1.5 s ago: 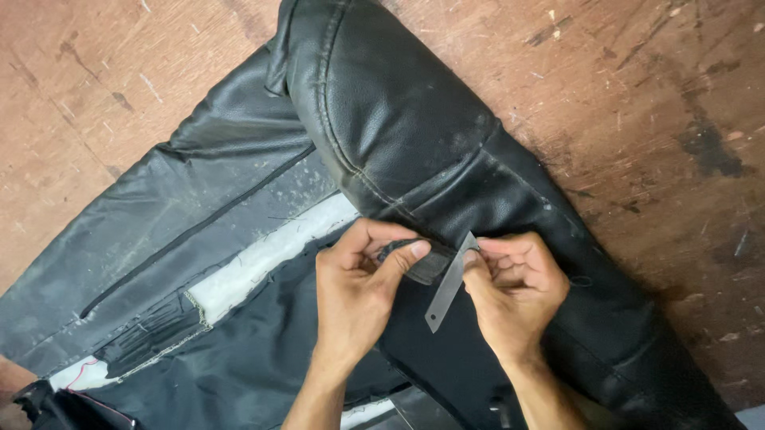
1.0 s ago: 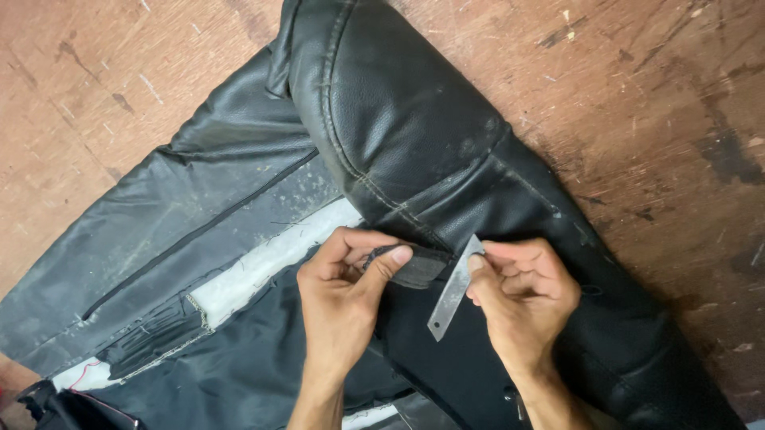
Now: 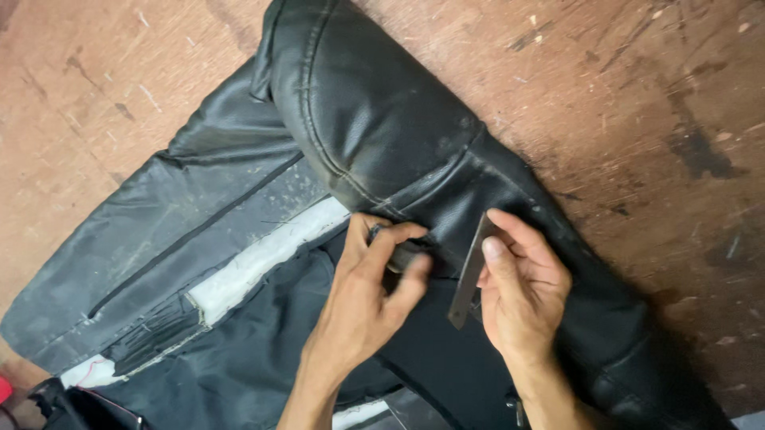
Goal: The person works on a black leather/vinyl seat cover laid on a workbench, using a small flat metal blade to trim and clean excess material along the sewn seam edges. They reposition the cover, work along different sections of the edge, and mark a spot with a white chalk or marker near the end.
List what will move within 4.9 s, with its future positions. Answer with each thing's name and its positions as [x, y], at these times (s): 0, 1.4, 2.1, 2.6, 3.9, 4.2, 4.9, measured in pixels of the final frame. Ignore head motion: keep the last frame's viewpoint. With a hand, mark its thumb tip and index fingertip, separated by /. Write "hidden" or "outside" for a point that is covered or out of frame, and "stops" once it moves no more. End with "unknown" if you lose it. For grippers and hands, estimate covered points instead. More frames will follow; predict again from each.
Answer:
black leather seat cover: [335, 239] [323, 229] [322, 228] [321, 222] stops
flat metal cutter blade: [471, 271] [433, 266] [423, 266] [421, 254] [407, 254] stops
left hand: [419, 267]/[416, 235] [393, 239]/[393, 235] [392, 238]/[392, 232] [368, 233]/[371, 227] [366, 245]/[388, 211] [379, 236]/[386, 219] [385, 228]/[383, 221]
right hand: [489, 244]/[492, 213] [449, 251]/[465, 227] [436, 247]/[451, 228] [439, 243]/[454, 222] [420, 243]/[437, 220] stops

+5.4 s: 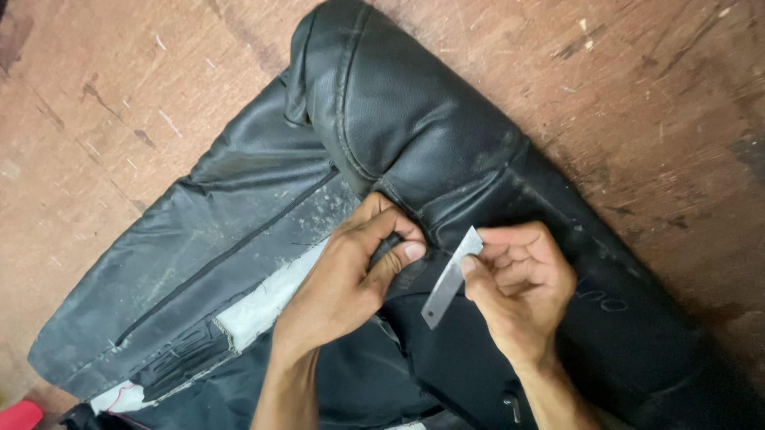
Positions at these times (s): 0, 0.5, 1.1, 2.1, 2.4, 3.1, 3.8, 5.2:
black leather seat cover: [365, 251] [354, 250] [349, 248] [348, 253] [342, 258] [343, 257] [344, 260] [359, 380]
flat metal cutter blade: [452, 278] [435, 276] [433, 274] [429, 264] [422, 265] [417, 258] [450, 268] [581, 345]
left hand: [421, 250]/[415, 243] [417, 250]/[412, 241] [407, 243]/[405, 240] [393, 237]/[392, 237] [387, 238]/[389, 239] [378, 233]/[380, 239] [372, 211]/[367, 195] [550, 368]/[536, 354]
right hand: [466, 262]/[480, 237] [447, 260]/[467, 239] [452, 258]/[468, 234] [445, 245]/[462, 222] [442, 249]/[458, 228] [434, 244]/[454, 219] [476, 248]/[487, 220] [561, 330]/[533, 315]

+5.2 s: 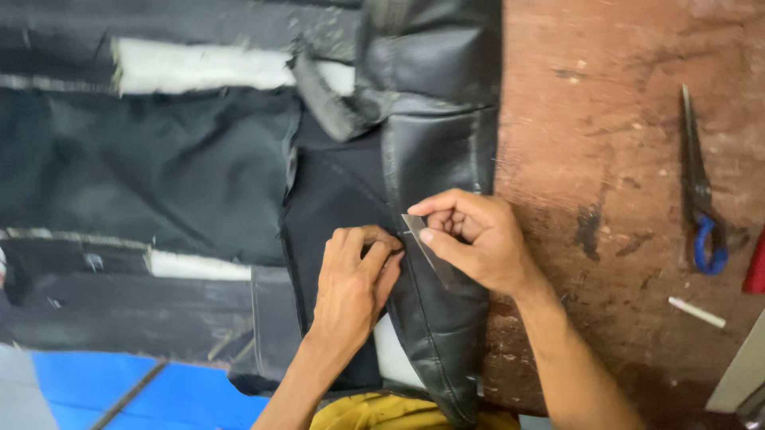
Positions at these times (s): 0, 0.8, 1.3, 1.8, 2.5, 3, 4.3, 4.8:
black leather seat cover: [251, 173] [242, 218] [241, 221] [241, 220] [246, 225] [246, 229] [250, 232] [252, 232]
flat metal cutter blade: [430, 251] [397, 250] [399, 252] [395, 258] [399, 266] [394, 267] [404, 275] [397, 277]
left hand: [397, 260]/[398, 242] [369, 274]/[363, 257] [366, 290]/[362, 269] [360, 302]/[352, 284] [374, 292]/[370, 274] [366, 309]/[364, 288] [375, 310]/[376, 283] [375, 315]/[375, 288]
right hand: [425, 236]/[416, 215] [397, 245]/[378, 241] [389, 247]/[368, 239] [386, 251]/[364, 242] [402, 261]/[380, 258] [393, 263]/[368, 258] [405, 271]/[383, 267] [397, 274]/[374, 267]

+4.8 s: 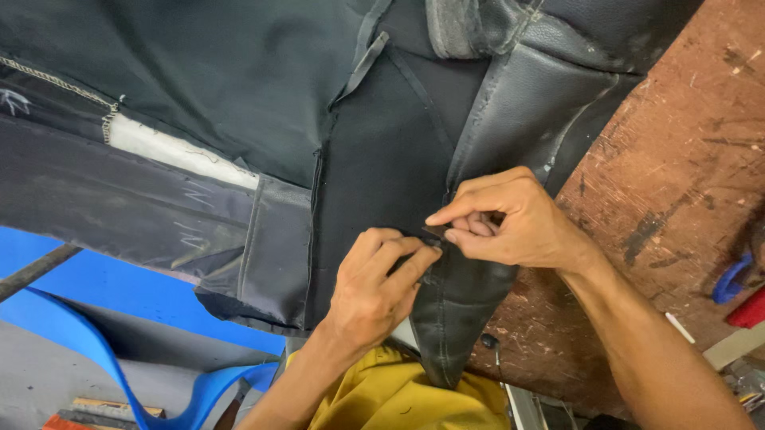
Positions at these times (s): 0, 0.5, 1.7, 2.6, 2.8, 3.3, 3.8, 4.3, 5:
black leather seat cover: [287, 131] [286, 131] [196, 101] [233, 128] [224, 114] [225, 84] [238, 63] [239, 67] [299, 80]
flat metal cutter blade: [457, 239] [454, 240] [454, 352] [564, 389] [568, 390] [574, 389] [572, 377] [574, 381] [572, 368]
left hand: [416, 274]/[434, 246] [411, 284]/[433, 257] [343, 308]/[305, 266] [60, 116]/[35, 98] [108, 161]/[98, 153] [139, 168]/[125, 154] [134, 153]/[116, 133] [132, 140]/[113, 126] [124, 146]/[94, 116]
right hand: [454, 234]/[433, 220] [450, 235]/[427, 221] [423, 356]/[459, 331] [554, 352]/[560, 347] [553, 351]/[555, 347] [553, 355]/[556, 346] [554, 349]/[555, 343] [550, 351]/[554, 341] [548, 337]/[555, 331]

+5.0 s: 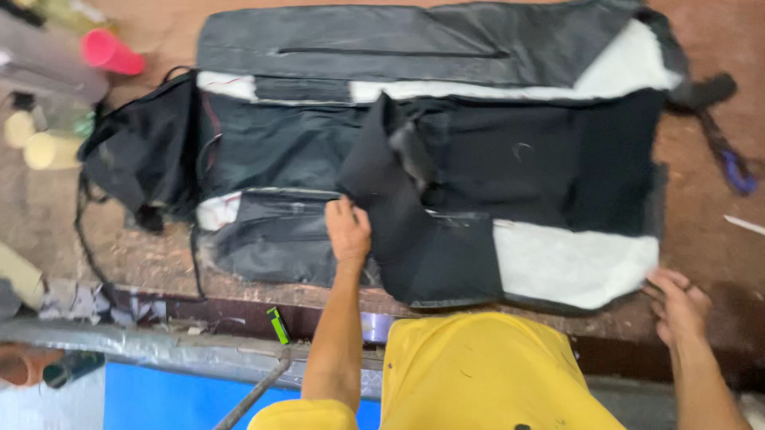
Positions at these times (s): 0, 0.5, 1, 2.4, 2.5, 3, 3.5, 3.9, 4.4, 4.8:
black leather seat cover: [424, 155] [404, 155] [396, 148] [412, 149] [412, 153] [418, 149] [434, 155] stops

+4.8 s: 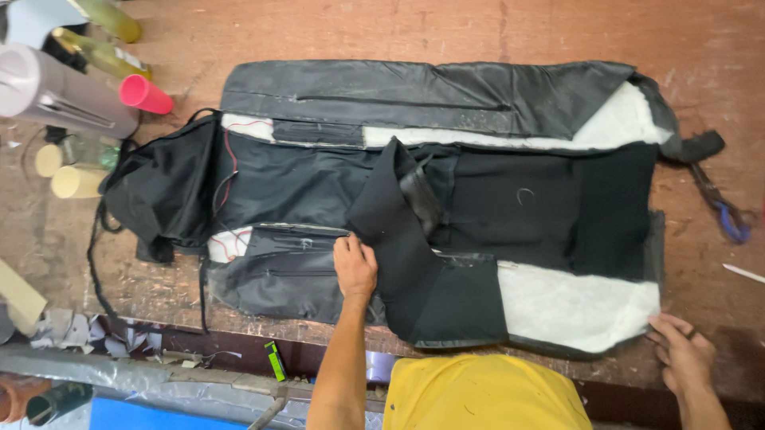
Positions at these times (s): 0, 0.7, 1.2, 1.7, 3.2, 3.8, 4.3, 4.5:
black leather seat cover: [436, 197] [442, 199] [439, 201] [435, 198] [466, 192] [455, 195] [426, 193] [413, 189]
flat metal cutter blade: [691, 333] hidden hidden hidden [628, 324] [605, 288] [536, 227] [515, 224]
left hand: [363, 244]/[355, 234] [363, 244]/[355, 233] [362, 244]/[353, 232] [360, 246]/[356, 243] [690, 274]/[666, 235] [541, 215]/[526, 207] [505, 233]/[511, 221] [503, 233]/[503, 226]
right hand: [650, 317]/[654, 313] [648, 307]/[649, 302] [650, 314]/[641, 295] [653, 311]/[654, 305] [615, 319]/[619, 305] [612, 293]/[592, 282] [529, 214]/[519, 204] [504, 214]/[494, 205]

